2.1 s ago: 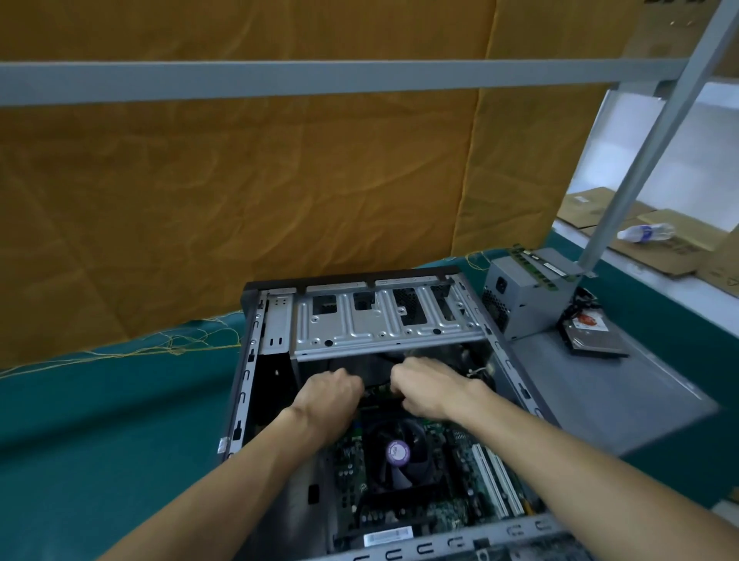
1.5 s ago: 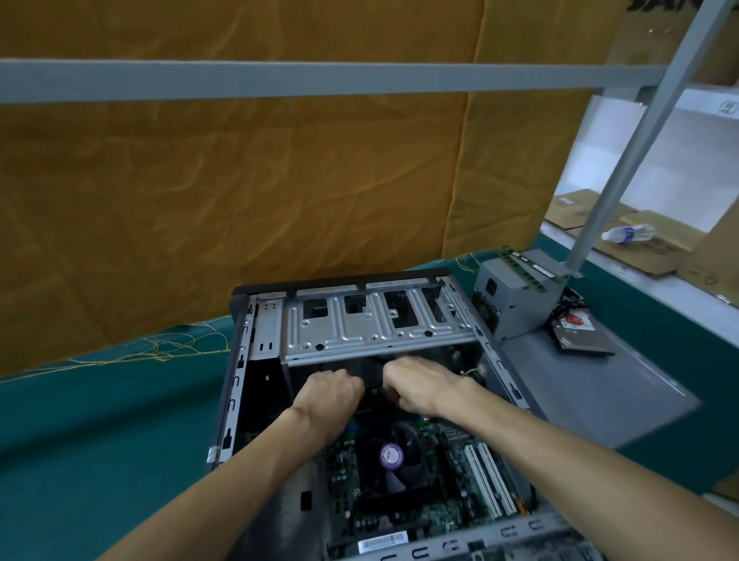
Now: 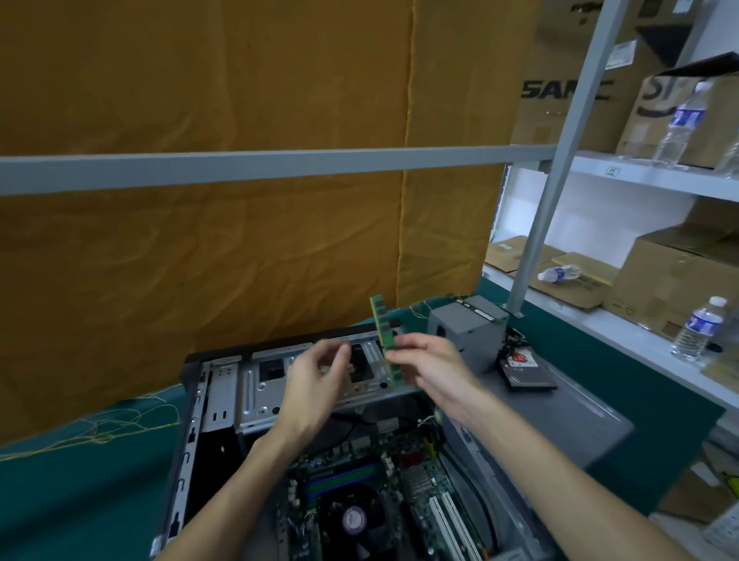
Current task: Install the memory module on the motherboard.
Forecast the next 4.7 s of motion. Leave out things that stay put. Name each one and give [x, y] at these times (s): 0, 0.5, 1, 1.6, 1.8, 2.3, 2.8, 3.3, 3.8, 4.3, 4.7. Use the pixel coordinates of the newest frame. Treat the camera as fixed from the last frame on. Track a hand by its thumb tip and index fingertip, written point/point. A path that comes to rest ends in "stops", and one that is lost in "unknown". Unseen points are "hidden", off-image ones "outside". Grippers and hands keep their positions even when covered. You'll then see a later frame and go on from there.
green memory module: [385, 335] [327, 399] [353, 371] [323, 419] [316, 462] [319, 474] [318, 478] [315, 477] [325, 476] [333, 473] [332, 475]
left hand: [347, 345]/[354, 346] [337, 338]/[342, 344] [323, 400]/[322, 420] [264, 504]/[270, 505] [263, 528]/[269, 515] [273, 529]/[281, 514] [285, 522]/[286, 501] [280, 513]/[294, 467] [279, 515]/[306, 471] [261, 512]/[305, 473] [263, 514]/[306, 476]
right hand: [384, 358]/[383, 345] [332, 391]/[331, 402] [353, 374]/[351, 384] [332, 430]/[323, 431] [333, 456]/[318, 445] [338, 466]/[315, 459] [333, 469]/[312, 464] [337, 474]/[330, 471] [331, 467]/[346, 448] [383, 446]/[376, 458] [385, 440]/[378, 454]

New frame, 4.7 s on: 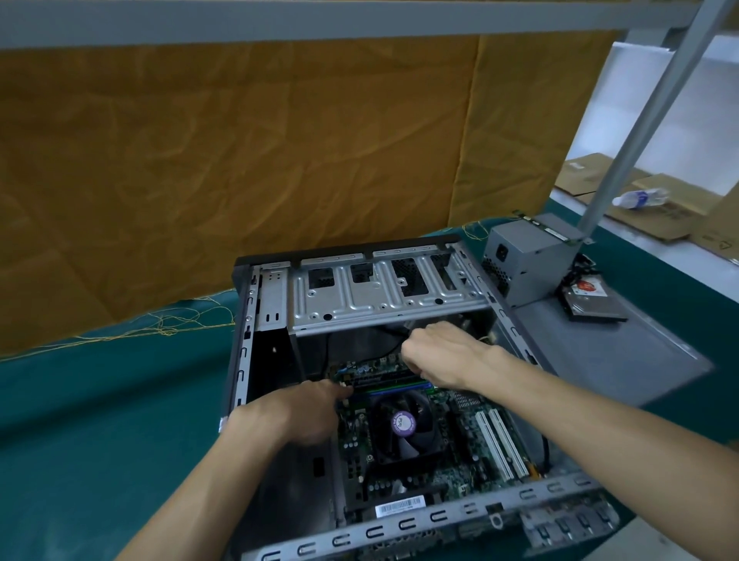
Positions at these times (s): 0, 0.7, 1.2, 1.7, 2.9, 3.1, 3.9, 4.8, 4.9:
green memory module: [382, 382] [384, 379] [384, 380] [384, 380] [374, 371] [386, 363] [367, 352] [372, 375] [371, 376]
left hand: [317, 409]/[355, 380] [365, 383]/[339, 398] [369, 387]/[337, 403] [365, 385]/[336, 397] [337, 377]/[334, 385] [348, 347]/[352, 366] [344, 350]/[346, 373] [333, 408]/[346, 385] [338, 413]/[342, 395]
right hand: [436, 355]/[428, 368] [403, 376]/[446, 374] [401, 380]/[438, 369] [399, 379]/[436, 371] [392, 368]/[399, 364] [389, 367]/[388, 355] [368, 359]/[361, 356] [385, 366]/[377, 366] [385, 367]/[376, 364]

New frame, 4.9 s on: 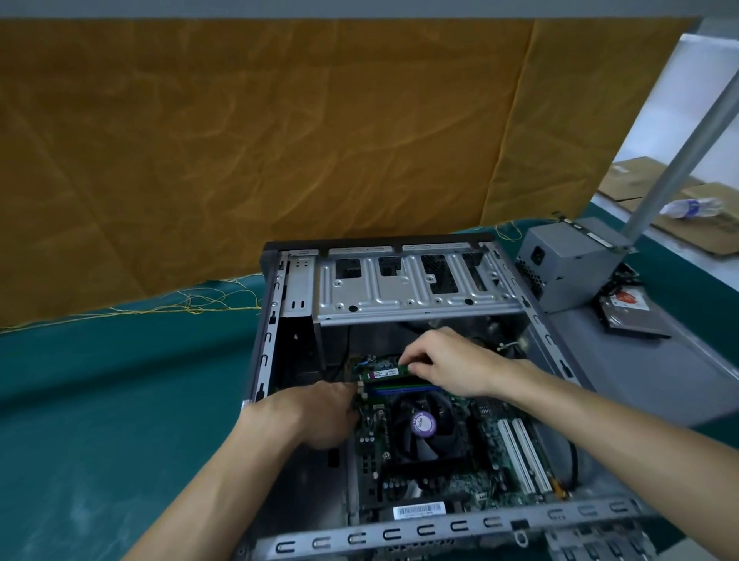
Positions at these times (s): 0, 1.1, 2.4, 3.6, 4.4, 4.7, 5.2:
green memory module: [391, 372] [391, 378] [390, 380] [406, 374] stops
left hand: [357, 407]/[361, 388] [360, 408]/[357, 392] [375, 373]/[355, 393] [384, 382]/[355, 397] [387, 382]/[360, 391] [385, 382]/[354, 387] [396, 380]/[359, 385]
right hand: [407, 364]/[398, 361] [413, 369]/[399, 359] [423, 374]/[411, 375] [425, 377]/[460, 365] [435, 379]/[465, 375] [433, 375]/[461, 371] [428, 380]/[454, 375]

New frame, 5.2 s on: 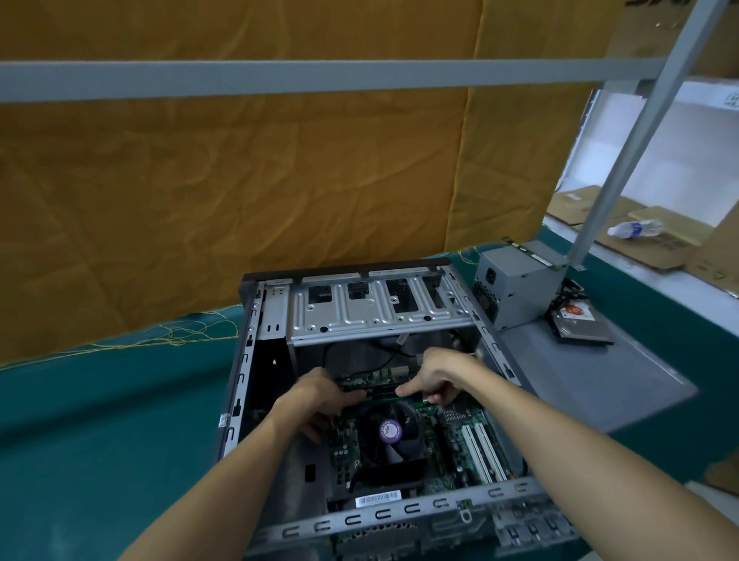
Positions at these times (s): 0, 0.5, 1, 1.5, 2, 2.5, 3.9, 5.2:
green memory module with white label: [531, 253] [531, 253] [531, 253] [531, 253] [531, 253] [531, 253] [525, 246] [370, 316]
left hand: [366, 395]/[333, 402] [365, 393]/[322, 389] [368, 377]/[332, 406] [365, 381]/[326, 395] [362, 392]/[325, 384] [331, 400]/[326, 413] [395, 306]/[396, 302] [337, 279]/[344, 285]
right hand: [398, 394]/[422, 388] [395, 394]/[424, 392] [383, 382]/[420, 390] [380, 380]/[430, 388] [386, 392]/[428, 391] [427, 388]/[434, 391] [538, 250]/[543, 249] [360, 305]/[358, 316]

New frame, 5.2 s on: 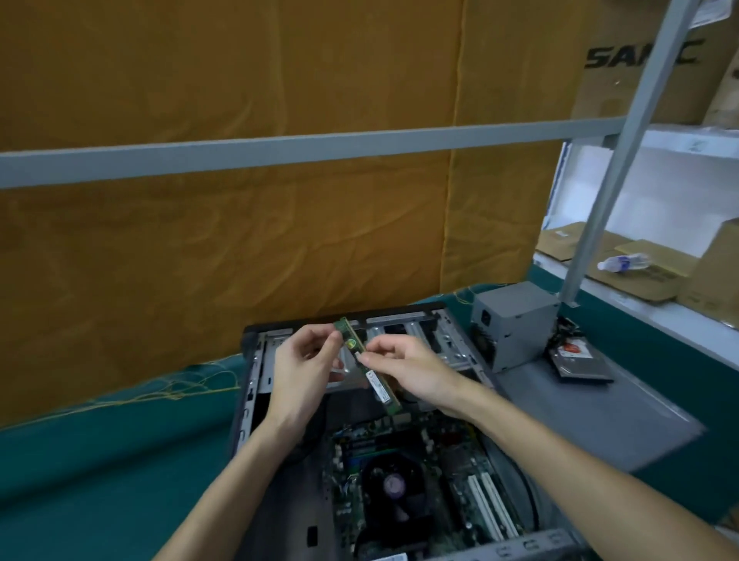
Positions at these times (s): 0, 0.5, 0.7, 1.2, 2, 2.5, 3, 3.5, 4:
green memory module with white label: [368, 365] [376, 380] [380, 389] [374, 381] [363, 434] [364, 446] [363, 448] [359, 449] [367, 448]
left hand: [336, 330]/[342, 336] [342, 341]/[346, 352] [339, 346]/[353, 353] [362, 379]/[372, 399] [304, 475]/[321, 467] [307, 480]/[339, 449] [312, 475]/[340, 453] [325, 457]/[323, 476] [348, 447]/[328, 467]
right hand: [358, 355]/[357, 366] [368, 372]/[346, 389] [366, 380]/[351, 385] [388, 337]/[370, 368] [373, 426]/[363, 426] [379, 435]/[366, 434] [377, 437]/[366, 436] [381, 443]/[378, 443] [386, 438]/[393, 436]

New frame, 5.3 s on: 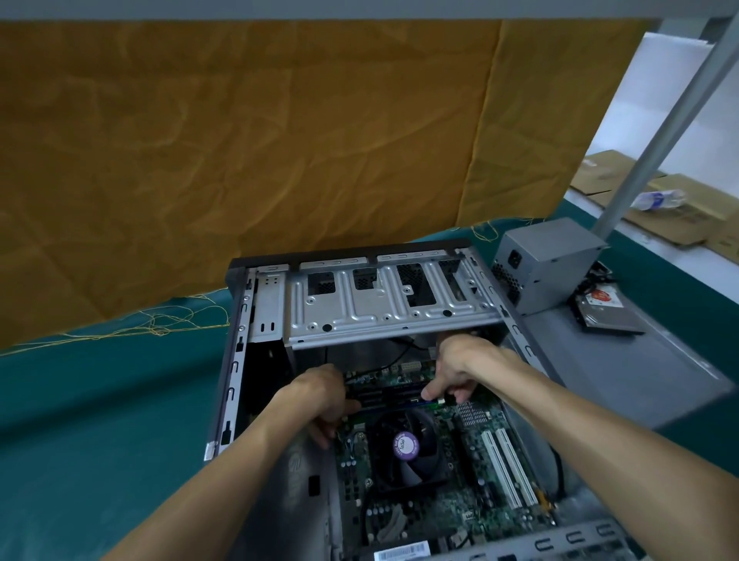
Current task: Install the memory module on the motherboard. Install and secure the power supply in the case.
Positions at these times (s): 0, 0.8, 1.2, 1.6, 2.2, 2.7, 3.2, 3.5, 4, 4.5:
left hand: [358, 403]/[333, 417] [376, 398]/[335, 403] [374, 395]/[329, 389] [375, 394]/[331, 391] [377, 395]/[331, 385] [371, 398]/[335, 406] [383, 388]/[341, 413] [373, 381]/[328, 399] [410, 351]/[394, 356] [423, 332]/[415, 300]
right hand: [421, 394]/[446, 383] [411, 394]/[454, 400] [413, 396]/[444, 401] [407, 393]/[439, 396] [407, 398]/[443, 398] [403, 395]/[440, 394] [395, 386]/[430, 390] [392, 380]/[443, 392] [463, 323]/[470, 318] [531, 341]/[516, 319]

